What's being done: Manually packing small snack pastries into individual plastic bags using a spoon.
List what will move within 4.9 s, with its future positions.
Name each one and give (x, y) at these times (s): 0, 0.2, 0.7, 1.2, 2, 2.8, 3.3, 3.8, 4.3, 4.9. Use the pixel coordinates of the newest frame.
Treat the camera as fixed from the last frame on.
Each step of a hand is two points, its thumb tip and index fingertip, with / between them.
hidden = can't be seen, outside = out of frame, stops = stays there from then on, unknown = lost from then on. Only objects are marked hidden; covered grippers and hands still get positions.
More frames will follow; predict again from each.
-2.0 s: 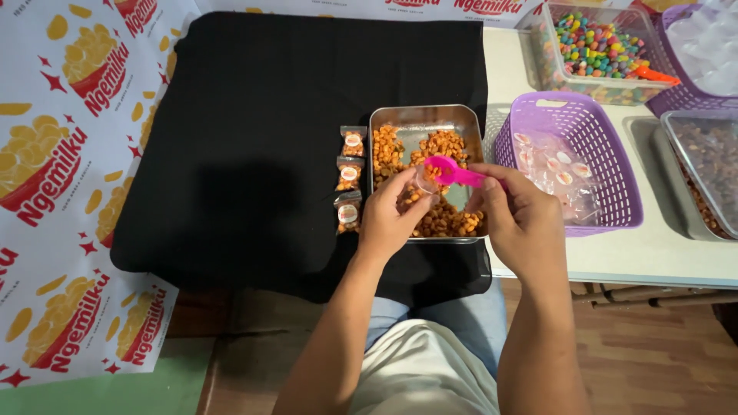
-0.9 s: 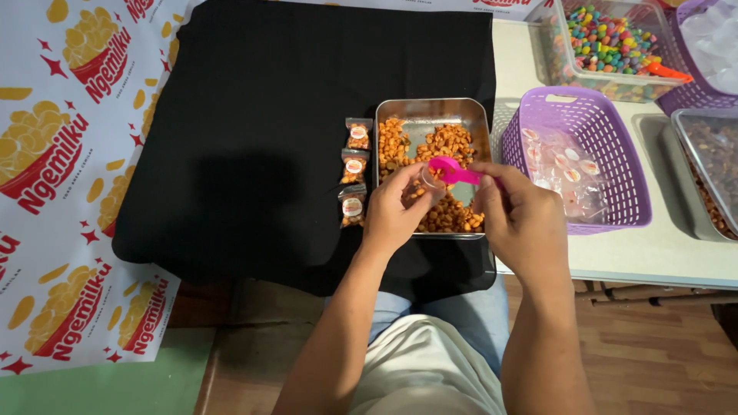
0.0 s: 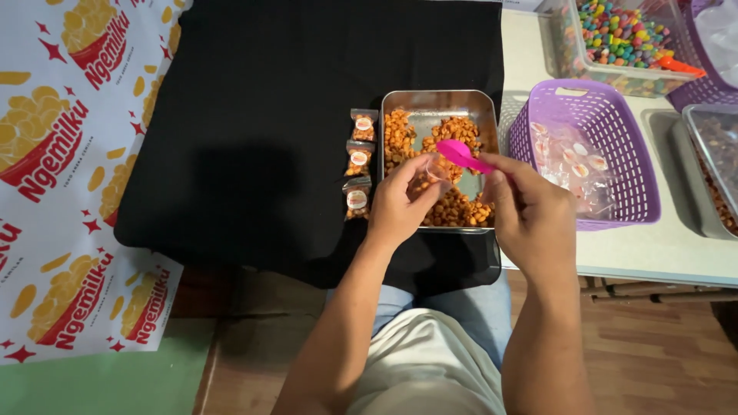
pink plastic spoon: (466, 159) (491, 159) (499, 192) (494, 197) (491, 195) (488, 196) (498, 191) (485, 166) (482, 188) (509, 164)
small clear plastic bag: (431, 176) (425, 174) (409, 174) (421, 179) (675, 351) (732, 266) (536, 263) (469, 214) (432, 169) (433, 174)
left hand: (445, 186)/(437, 159) (444, 180)/(435, 154) (433, 177)/(418, 152) (432, 173)/(438, 162) (685, 395)/outside outside (547, 280)/(567, 233) (474, 216)/(474, 197) (427, 158)/(433, 137) (444, 178)/(443, 143)
right hand: (500, 175)/(477, 158) (522, 173)/(504, 160) (516, 197)/(507, 189) (512, 199)/(506, 194) (502, 195)/(498, 189) (499, 198)/(493, 189) (514, 192)/(507, 186) (495, 168)/(490, 165) (503, 182)/(487, 179) (551, 167)/(528, 157)

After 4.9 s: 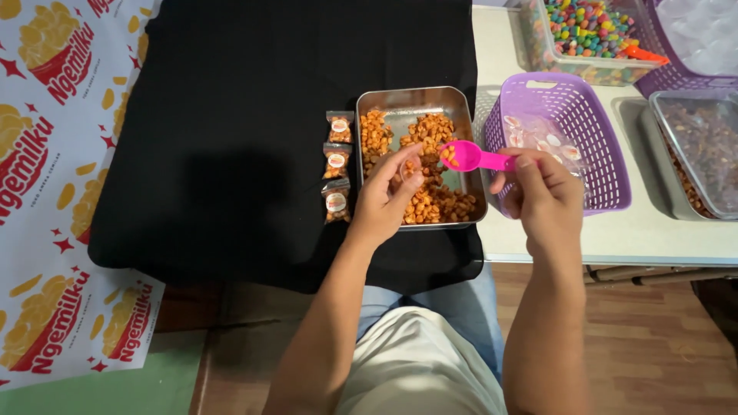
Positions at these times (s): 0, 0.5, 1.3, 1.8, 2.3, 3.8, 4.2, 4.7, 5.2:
pink plastic spoon: (481, 159) (449, 167) (449, 163) (439, 159) (438, 149) (463, 222) stops
small clear plastic bag: (408, 173) (414, 180) (413, 178) (412, 176) (407, 173) (453, 227) (454, 240) (456, 250) (450, 261)
left hand: (419, 177)/(416, 142) (434, 187)/(424, 148) (437, 184)/(422, 155) (434, 182)/(417, 151) (419, 180)/(411, 150) (457, 210)/(458, 203) (447, 219)/(450, 217) (448, 227)/(453, 226) (450, 238)/(451, 235)
right hand: (521, 160)/(499, 152) (485, 164)/(461, 157) (473, 167)/(456, 160) (465, 170)/(447, 158) (464, 172)/(446, 155) (471, 204)/(471, 205) (471, 214)/(469, 216) (472, 220)/(470, 223) (454, 231)/(455, 232)

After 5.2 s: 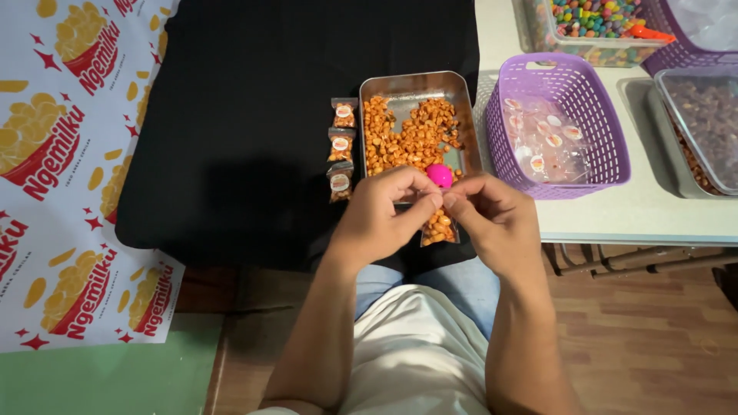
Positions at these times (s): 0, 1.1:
small clear plastic bag: (438, 222) (417, 214)
left hand: (436, 199)/(438, 197) (407, 199)/(410, 195)
right hand: (442, 195)/(443, 195) (429, 197)/(427, 198)

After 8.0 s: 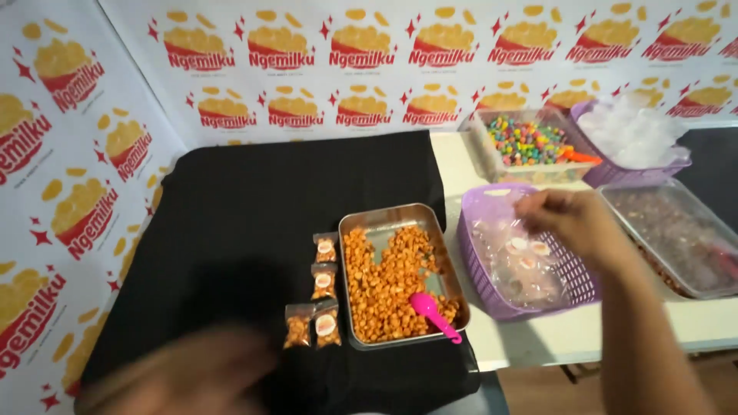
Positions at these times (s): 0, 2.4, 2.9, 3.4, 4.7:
small clear plastic bag: (513, 207) hidden hidden (391, 367) (408, 280)

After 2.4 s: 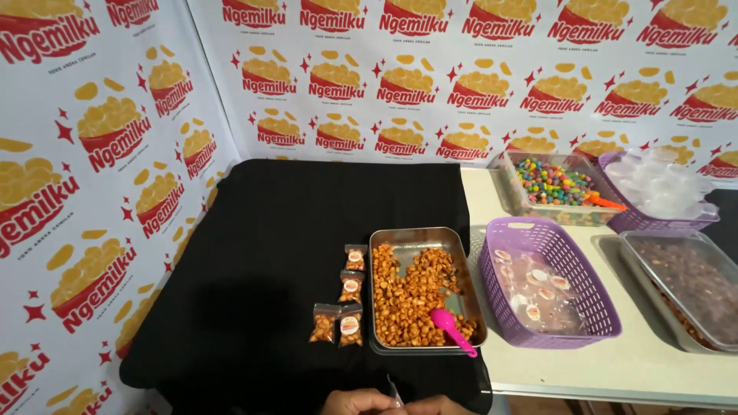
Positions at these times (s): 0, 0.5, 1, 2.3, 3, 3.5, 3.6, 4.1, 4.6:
pink plastic spoon: (452, 330) (452, 330) (452, 330) (452, 330) (452, 330) (452, 330) (452, 330) (448, 313) (445, 277)
small clear plastic bag: hidden hidden (416, 400) (440, 310) (438, 299) (421, 284) (404, 281) (396, 289) (413, 303)

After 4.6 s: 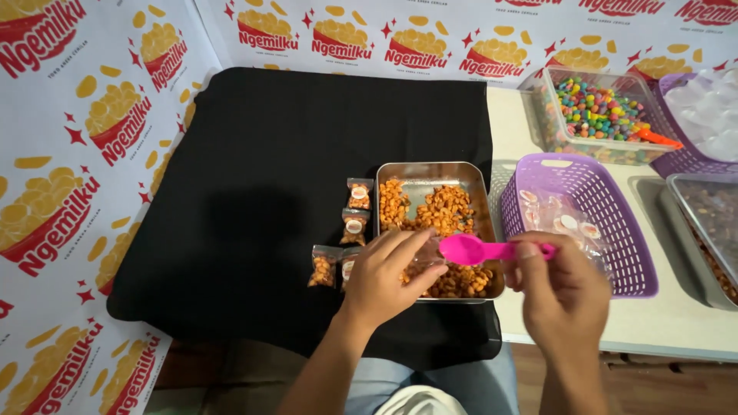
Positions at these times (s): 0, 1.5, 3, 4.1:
pink plastic spoon: (489, 250) (415, 174) (488, 226) (498, 236)
small clear plastic bag: (424, 254) (354, 258) (423, 241) (421, 246)
left hand: (442, 264)/(433, 232) (367, 267)/(357, 235) (449, 250)/(432, 216) (444, 253)/(435, 225)
right hand: (526, 245)/(514, 245) (421, 168)/(416, 171) (518, 222)/(501, 221) (518, 249)/(510, 232)

